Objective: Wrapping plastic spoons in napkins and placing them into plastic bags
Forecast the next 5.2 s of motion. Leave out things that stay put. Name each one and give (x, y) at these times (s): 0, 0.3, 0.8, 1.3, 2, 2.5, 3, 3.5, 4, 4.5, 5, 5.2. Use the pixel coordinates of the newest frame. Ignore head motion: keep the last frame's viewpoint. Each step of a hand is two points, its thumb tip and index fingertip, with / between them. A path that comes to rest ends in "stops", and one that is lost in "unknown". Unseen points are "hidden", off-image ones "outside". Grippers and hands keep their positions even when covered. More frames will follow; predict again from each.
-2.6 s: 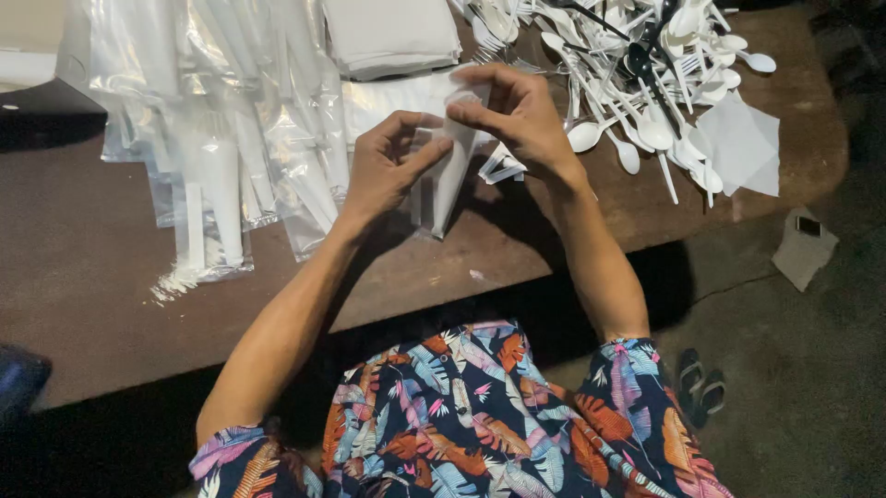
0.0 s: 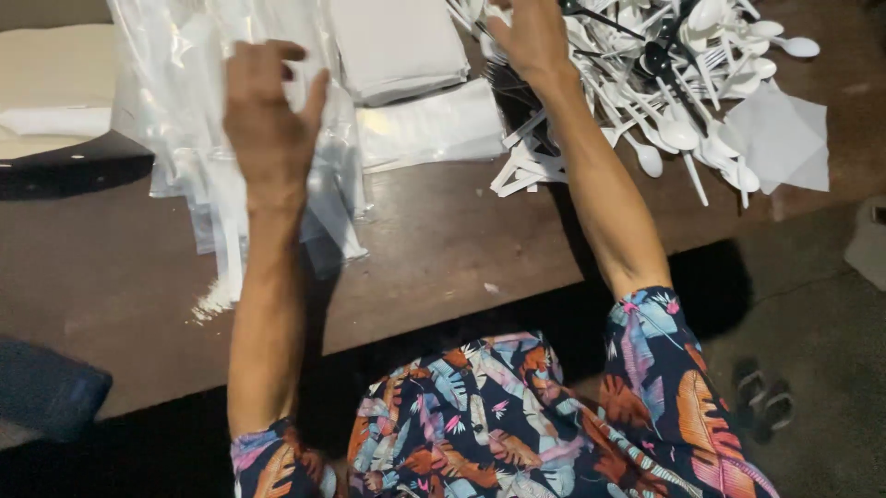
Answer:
white paper napkin: (397, 37) (397, 37) (407, 29) (437, 60) (454, 230) (456, 245) stops
white plastic spoon: (622, 136) (622, 136) (622, 136) (622, 136) (622, 136) (622, 136) (615, 142) (604, 144) (613, 90) (623, 92) (628, 87) (632, 85)
white plastic fork: (710, 64) (710, 64) (710, 64) (710, 64) (710, 64) (710, 64) (710, 64) (710, 64) (710, 64) (715, 70) (732, 62) (779, 19)
left hand: (325, 75)/(299, 60) (414, 90)/(418, 67) (403, 97)/(409, 69) (392, 80)/(397, 62) (458, 263)/(444, 208) (465, 286)/(435, 205) (513, 237)/(508, 166) (603, 163)/(600, 131) (614, 96)/(629, 83) (633, 77)/(638, 70) (644, 69)/(640, 57) (645, 61)/(641, 54)
right hand: (503, 24)/(506, 13) (476, 86)/(467, 50) (461, 70)/(453, 60) (490, 65)/(485, 56) (470, 250)/(462, 204) (492, 230)/(482, 191) (627, 158)/(617, 131) (620, 151)/(622, 132) (686, 91)/(695, 71) (723, 69)/(724, 61) (734, 52)/(751, 44) (799, 8)/(814, 1)

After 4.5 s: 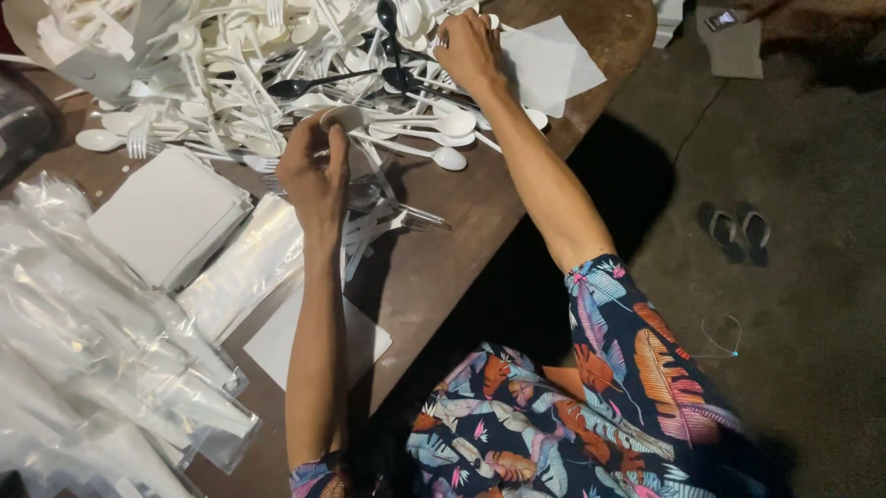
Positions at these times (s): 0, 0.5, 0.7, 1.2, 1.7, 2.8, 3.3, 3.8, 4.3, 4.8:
white paper napkin: (321, 340) (321, 340) (321, 340) (321, 340) (321, 340) (321, 340) (319, 338) (300, 348) (299, 363) (292, 361)
white plastic spoon: (353, 131) (348, 129) (346, 127) (356, 125) (355, 127) (271, 348) (293, 351) (299, 342) (258, 356) hidden
white plastic fork: (443, 44) (449, 31) outside (360, 124) (355, 126) (273, 345) (295, 348) (301, 339) (258, 354) (248, 352)
left hand: (334, 126)/(335, 117) (330, 119)/(321, 112) (321, 116)/(317, 111) (319, 111)/(317, 101) (314, 116)/(316, 109) (235, 349)/(230, 347) (245, 357)/(246, 358) (249, 351)/(246, 350) (241, 358)/(242, 358) (289, 357)/(237, 333)
right hand: (444, 43)/(440, 36) (440, 26)/(445, 13) outside (339, 98)/(329, 82) (328, 106)/(319, 90) (314, 345)/(307, 331) (308, 299)/(301, 283) (285, 315)/(270, 291) (309, 370)/(295, 368) (315, 374)/(292, 370)

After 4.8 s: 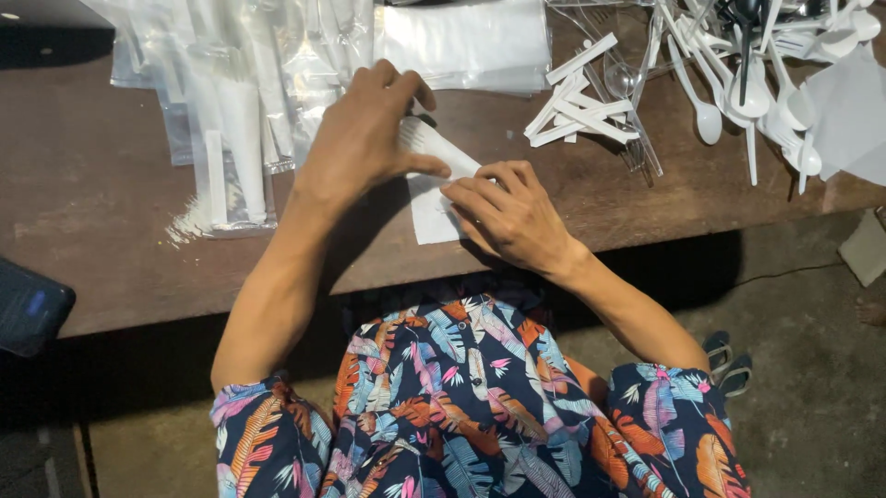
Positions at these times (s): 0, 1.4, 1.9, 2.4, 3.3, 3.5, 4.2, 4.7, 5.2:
white paper napkin: (440, 180) (433, 108) (417, 70) (435, 72) (453, 72) (447, 76) (442, 71) (457, 61) (431, 28)
white plastic spoon: hidden (436, 35) (378, 0) (402, 12) (425, 16) (417, 29) (410, 21) (407, 25) (372, 7)
white plastic fork: (421, 137) (432, 25) outside (395, 6) (419, 7) (409, 22) (402, 14) (400, 22) (363, 4)
left hand: (445, 175)/(423, 110) (466, 72)/(449, 49) (416, 17)/(394, 28) (440, 30)/(424, 30) (421, 69)/(425, 32) (418, 81)/(429, 47) (435, 81)/(440, 28) (435, 32)/(443, 24) (389, 1)/(398, 25)
right hand: (455, 211)/(446, 191) (460, 97)/(457, 80) (464, 95)/(463, 73) (472, 74)/(469, 54) (492, 73)/(489, 54) (483, 81)/(480, 64) (482, 78)/(481, 54) (484, 78)/(474, 60) (472, 96)/(474, 38)

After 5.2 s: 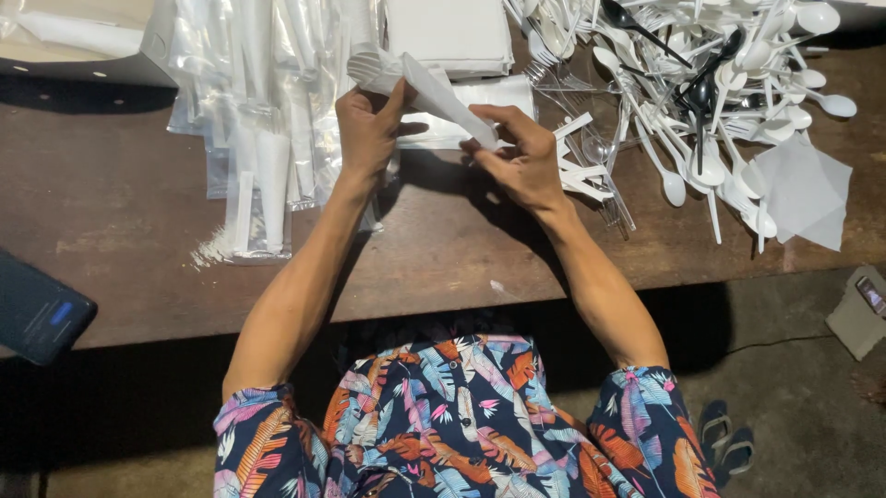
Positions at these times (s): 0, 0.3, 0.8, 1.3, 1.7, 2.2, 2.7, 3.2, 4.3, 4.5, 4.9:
white paper napkin: (440, 100) (427, 71) (471, 134) (473, 128) (468, 121) (456, 98) (450, 87) (454, 107) (458, 115) (445, 104) (393, 85)
white plastic spoon: (395, 82) (372, 71) (437, 108) (439, 91) (438, 91) (417, 73) (399, 63) (441, 92) (455, 89) (436, 77) (372, 41)
white plastic fork: (388, 79) (365, 69) (431, 102) (434, 88) (434, 87) (411, 68) (393, 60) (437, 87) (454, 83) (434, 71) (369, 34)
left hand: (408, 78)/(413, 96) (397, 65)/(399, 78) (459, 114)/(445, 112) (455, 110)/(450, 107) (454, 107)/(447, 103) (437, 85)/(428, 80) (421, 73)/(414, 71) (460, 107)/(453, 92) (470, 106)/(480, 95) (448, 91)/(467, 85) (388, 53)/(402, 48)
right hand: (472, 153)/(475, 108) (491, 118)/(484, 120) (464, 137)/(471, 127) (489, 117)/(482, 127) (479, 136)/(487, 122) (464, 138)/(481, 97) (506, 113)/(509, 99) (466, 139)/(469, 109) (461, 138)/(457, 134) (456, 141)/(447, 143) (446, 155)/(438, 140)

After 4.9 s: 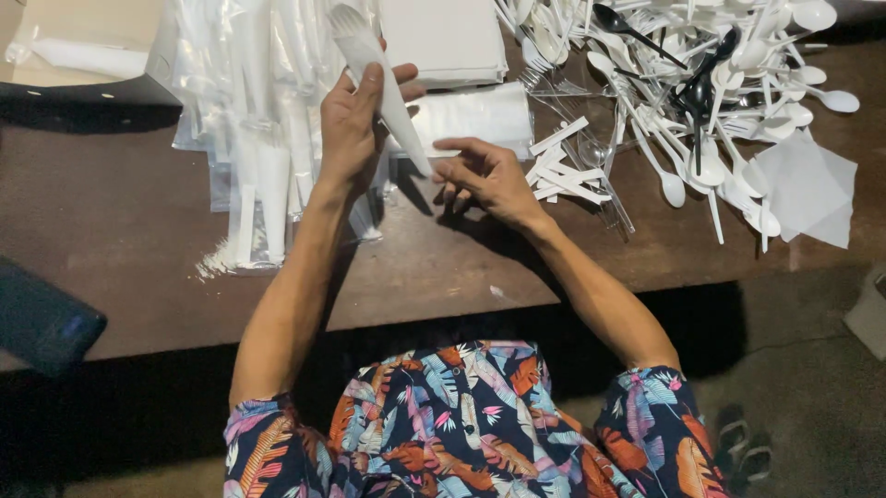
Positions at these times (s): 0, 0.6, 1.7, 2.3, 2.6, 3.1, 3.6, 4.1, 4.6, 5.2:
white paper napkin: (388, 97) (468, 142) (553, 96) (552, 94) (543, 105) (516, 122) (505, 134) (522, 138) (513, 158) (564, 91)
white plastic spoon: (365, 55) (488, 114) (586, 69) (583, 60) (570, 60) (538, 75) (527, 90) (546, 101) (524, 121) (607, 60)
white plastic fork: (363, 48) (491, 108) (593, 65) (589, 54) (577, 54) (544, 68) (531, 83) (553, 94) (528, 114) (615, 56)
clear plastic bag: (464, 120) (464, 120) (464, 120) (497, 123) (478, 111) (438, 135) (435, 164) (419, 186) (409, 186) (420, 163)
left hand: (381, 66)/(396, 61) (474, 155)/(447, 91) (486, 159)/(486, 163) (472, 140)/(474, 132) (437, 93)/(443, 83) (465, 126)/(464, 114) (456, 128)/(456, 113) (445, 125)/(451, 121) (448, 130)/(447, 127) (459, 135)/(456, 126)
right hand: (442, 163)/(434, 149) (487, 119)/(479, 130) (554, 82)/(552, 77) (551, 85)/(552, 81) (542, 100)/(531, 77) (513, 122)/(504, 100) (501, 141)/(491, 129) (513, 156)/(499, 142) (509, 183)/(494, 171) (579, 86)/(574, 60)

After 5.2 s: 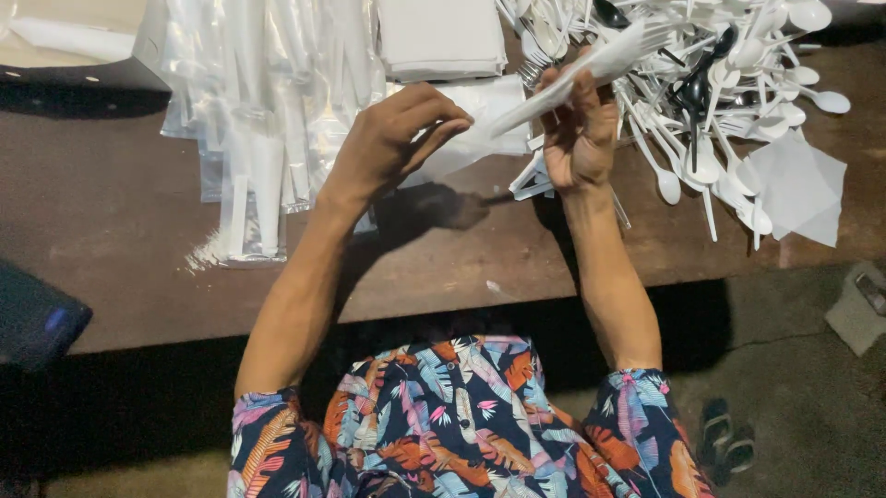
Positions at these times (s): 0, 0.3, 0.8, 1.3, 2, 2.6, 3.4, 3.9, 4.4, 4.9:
white paper napkin: (568, 86) (534, 97) (502, 112) (484, 114) (447, 135) (447, 138) (488, 107) (492, 114) stops
white plastic spoon: (612, 55) (579, 66) (544, 83) (530, 88) (485, 115) (503, 105) (525, 92) (527, 103) (521, 109) (519, 110)
white plastic fork: (620, 51) (587, 62) (553, 79) (539, 85) (493, 111) (511, 102) (532, 91) (533, 102) (527, 108) (525, 109)
clear plastic bag: (443, 155) (444, 154) (446, 152) (439, 149) (437, 142) (442, 145) (478, 104) (482, 112) stops
left hand: (464, 128)/(460, 120) (474, 131)/(460, 119) (479, 136)/(468, 77) (466, 132)/(461, 118) (467, 131)/(456, 109) (470, 131)/(456, 111) (392, 71)/(378, 57) (451, 133)/(444, 116) (450, 131)/(437, 117) (455, 131)/(438, 110)
right hand: (584, 82)/(578, 55) (537, 101)/(534, 77) (503, 115)/(516, 85) (535, 94)/(532, 85) (508, 110)/(510, 108) (471, 149)/(480, 126) (562, 83)/(554, 92) (561, 85)/(544, 82) (546, 90)/(573, 67) (540, 90)/(564, 71)

